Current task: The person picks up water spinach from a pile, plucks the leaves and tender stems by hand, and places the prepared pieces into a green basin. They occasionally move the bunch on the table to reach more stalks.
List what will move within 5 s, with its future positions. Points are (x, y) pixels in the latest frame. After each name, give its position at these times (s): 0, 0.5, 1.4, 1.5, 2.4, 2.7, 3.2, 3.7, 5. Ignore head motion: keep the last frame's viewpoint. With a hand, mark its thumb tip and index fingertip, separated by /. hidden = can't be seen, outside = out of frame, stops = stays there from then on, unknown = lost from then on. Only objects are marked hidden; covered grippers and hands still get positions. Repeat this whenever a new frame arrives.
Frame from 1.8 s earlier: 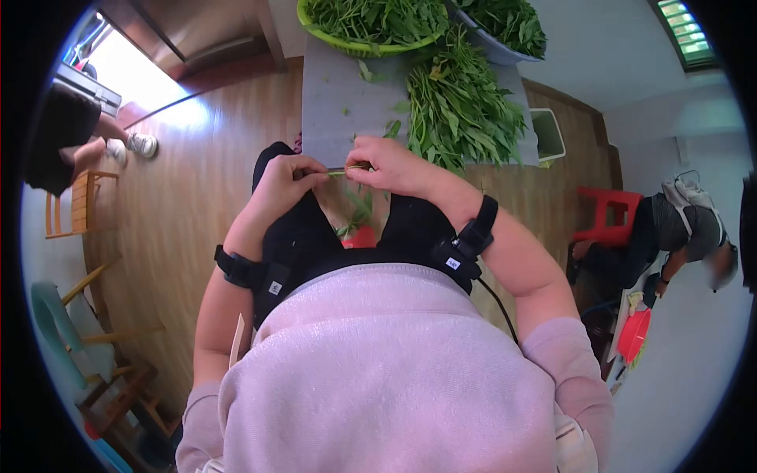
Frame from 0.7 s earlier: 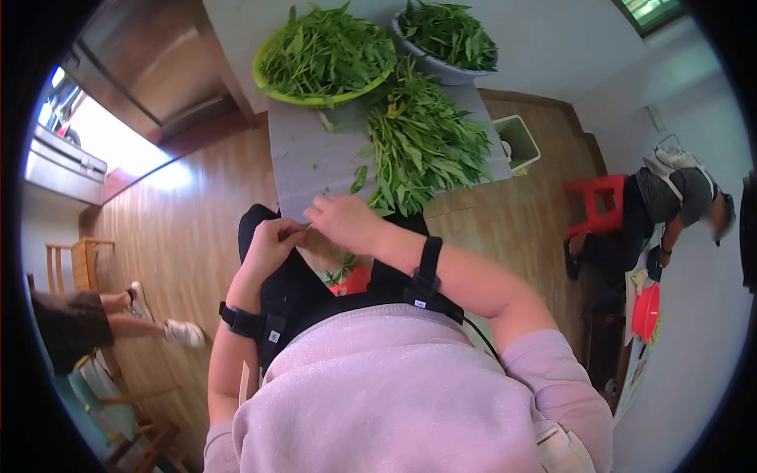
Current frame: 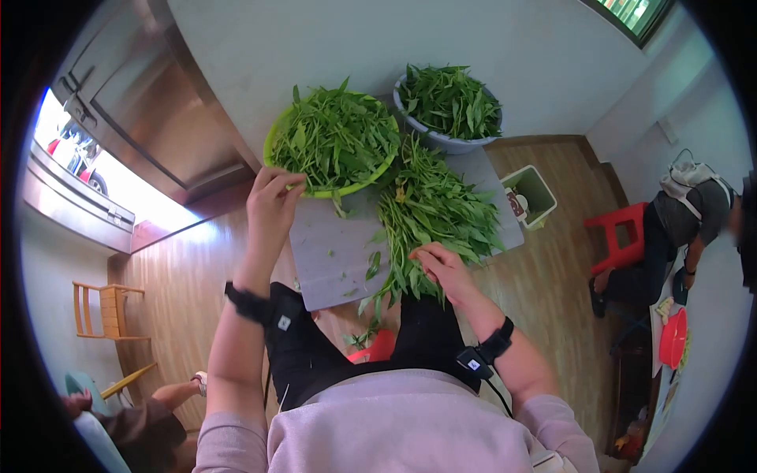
small bunch of water spinach: hidden hidden (405, 246) (405, 246) (403, 223) (396, 217) (383, 235) (373, 269) (365, 278)
left hand: (301, 190)/(301, 177) (272, 256)/(273, 246) (278, 302)/(282, 288) (280, 302)/(282, 288) (283, 301)/(286, 294) (282, 303)/(285, 296) (296, 274)/(300, 267) (342, 263)/(342, 254) (330, 279)/(333, 274)
right hand: (419, 256)/(411, 259) (523, 62)/(515, 64) (401, 229)/(399, 227) (399, 229)/(401, 226) (406, 214)/(410, 212) (402, 205)/(404, 202) (382, 220)/(384, 217) (364, 249)/(365, 248) (369, 260)/(373, 256)

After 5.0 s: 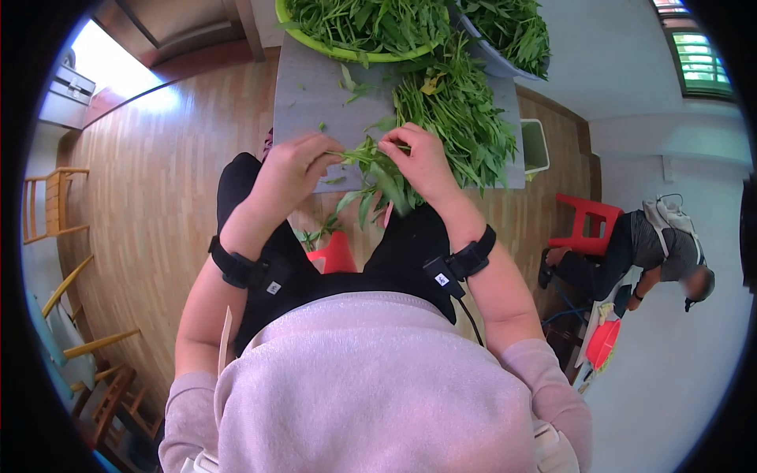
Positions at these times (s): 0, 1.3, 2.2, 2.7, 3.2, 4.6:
small bunch of water spinach: (376, 168) (347, 193) (355, 181) (342, 184) (349, 168) (354, 161)
left hand: (329, 158)/(336, 152) (304, 173)/(313, 178) (298, 170)/(304, 174) (294, 167)/(302, 174) (284, 158)/(292, 163) (281, 157)/(292, 162)
right hand: (384, 147)/(387, 143) (359, 187)/(361, 179) (411, 124)/(401, 127) (360, 184)/(357, 173) (384, 144)/(375, 146) (385, 127)/(375, 132)

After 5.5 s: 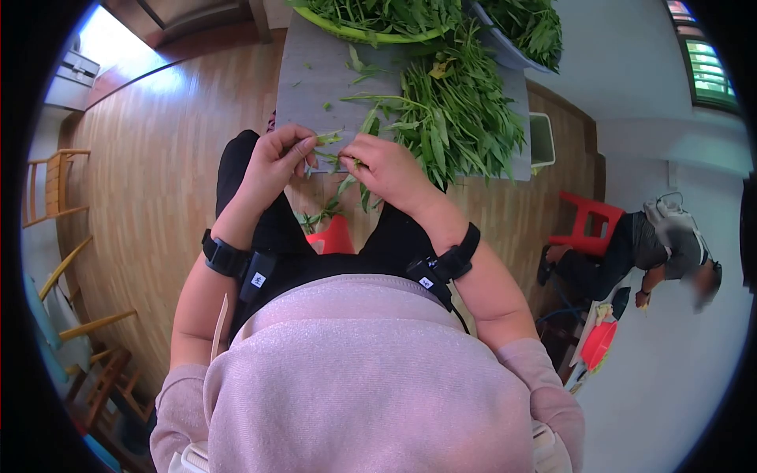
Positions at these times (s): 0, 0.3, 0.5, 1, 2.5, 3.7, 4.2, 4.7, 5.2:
small bunch of water spinach: (349, 160) (383, 154) (430, 132) (556, 16) hidden hidden hidden hidden hidden
leafy water spinach stalk: (384, 102) (384, 102) (384, 102) (384, 102) (397, 115) (347, 154) (348, 159) (348, 153) (340, 147)
left hand: (311, 140)/(315, 144) (306, 135)/(309, 142) (292, 137)/(296, 143) (278, 129)/(283, 136) (361, 83)/(369, 68) (337, 158)/(338, 151) (329, 164)/(330, 160) (329, 160)/(330, 156) (325, 145)/(327, 145)
right hand: (349, 162)/(343, 153) (391, 118)/(380, 124) (461, 86)/(452, 93) outside/(578, 1) (425, 132)/(424, 125) (377, 165)/(372, 152) (378, 178)/(378, 166) (387, 154)/(377, 152) (364, 157)/(354, 150)

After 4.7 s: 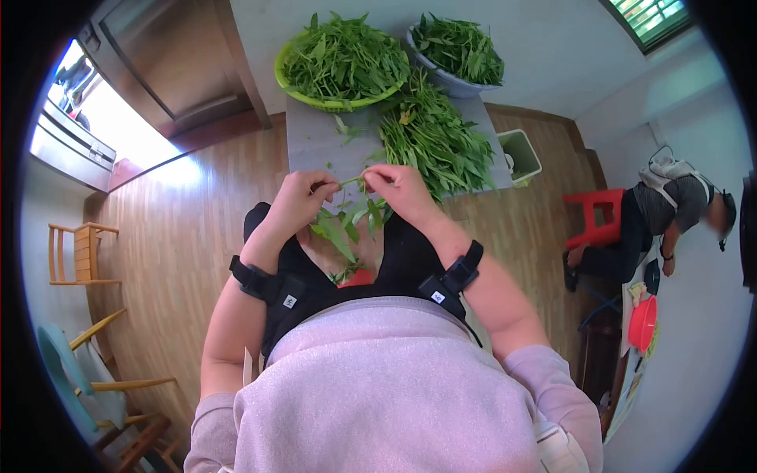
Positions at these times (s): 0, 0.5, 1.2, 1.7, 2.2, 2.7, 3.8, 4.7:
leafy water spinach stalk: (348, 189) (341, 187) (337, 202) (339, 206) (336, 197) (309, 160) (280, 189) (323, 196)
left hand: (333, 190)/(333, 188) (328, 181)/(330, 182) (324, 189)/(326, 190) (334, 197)/(334, 197) (309, 198)/(310, 194) (287, 178)/(292, 174) (261, 199)/(265, 196) (304, 203)/(307, 205)
right hand: (370, 177)/(365, 179) (356, 182)/(349, 181) (410, 157)/(402, 160) (354, 179)/(348, 178) (362, 198)/(363, 197) (335, 135)/(331, 146) (330, 103)/(323, 105) (363, 171)/(356, 180)

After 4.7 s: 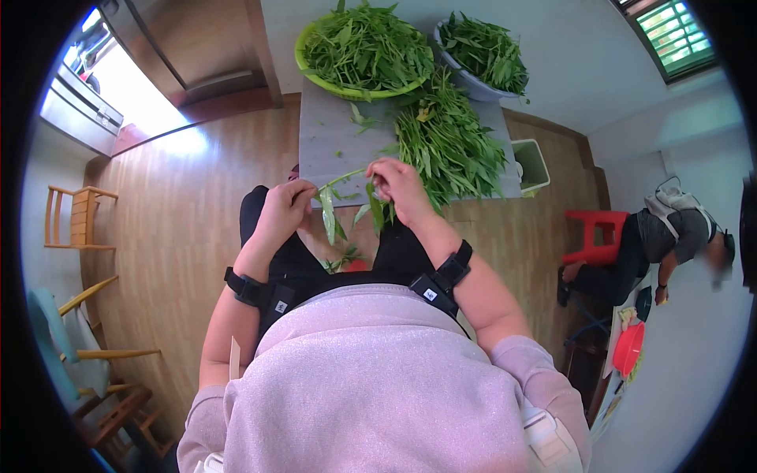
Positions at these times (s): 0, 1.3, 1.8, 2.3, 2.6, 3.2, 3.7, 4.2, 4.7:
leafy water spinach stalk: (332, 187) (312, 173) (303, 166) (340, 37) hidden hidden hidden hidden hidden
long leafy water spinach stalk: hidden hidden hidden hidden hidden (406, 168) (402, 174) (385, 147) (353, 154)
left hand: (312, 192)/(315, 195) (296, 186)/(299, 188) (292, 171)/(296, 173) (313, 49)/(316, 46) (356, 28)/(349, 9) (318, 79)/(317, 56) (264, 184)/(266, 177) (353, 165)/(361, 157) (363, 192)/(374, 181)
right hand: (376, 166)/(369, 175) (454, 135)/(447, 138) (532, 14)/(526, 22) (515, 108)/(505, 108) (513, 143)/(504, 146) (458, 145)/(449, 150) (405, 146)/(412, 147) (394, 125)/(396, 115) (358, 152)/(350, 145)

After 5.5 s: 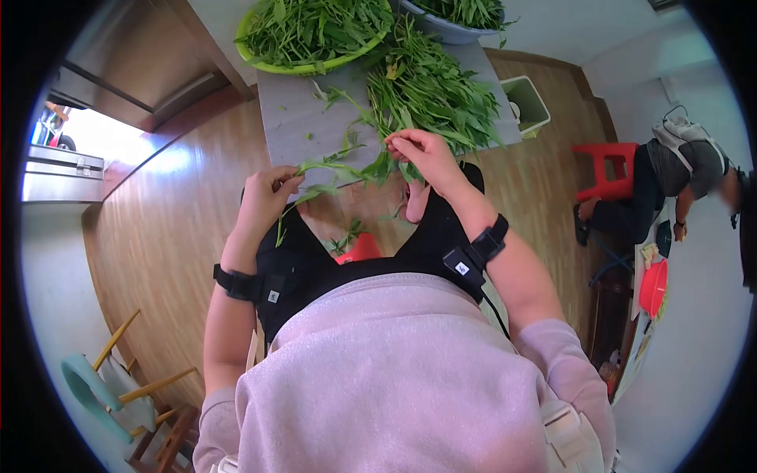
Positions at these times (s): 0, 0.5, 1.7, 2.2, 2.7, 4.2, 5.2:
long leafy water spinach stalk: (337, 169) (319, 178) (306, 171) (295, 169) (283, 172) (296, 187) (286, 196)
left hand: (297, 181)/(297, 176) (296, 189)/(297, 181) (287, 190)/(288, 186) (281, 190)/(282, 188) (266, 193)/(268, 189) (285, 196)/(285, 193) (281, 193)/(286, 192)
right hand: (395, 141)/(386, 141) (352, 182)/(352, 178) (467, 156)/(466, 162) (489, 174)/(486, 176) (395, 127)/(389, 133) (357, 129)/(346, 139) (346, 139)/(340, 145)

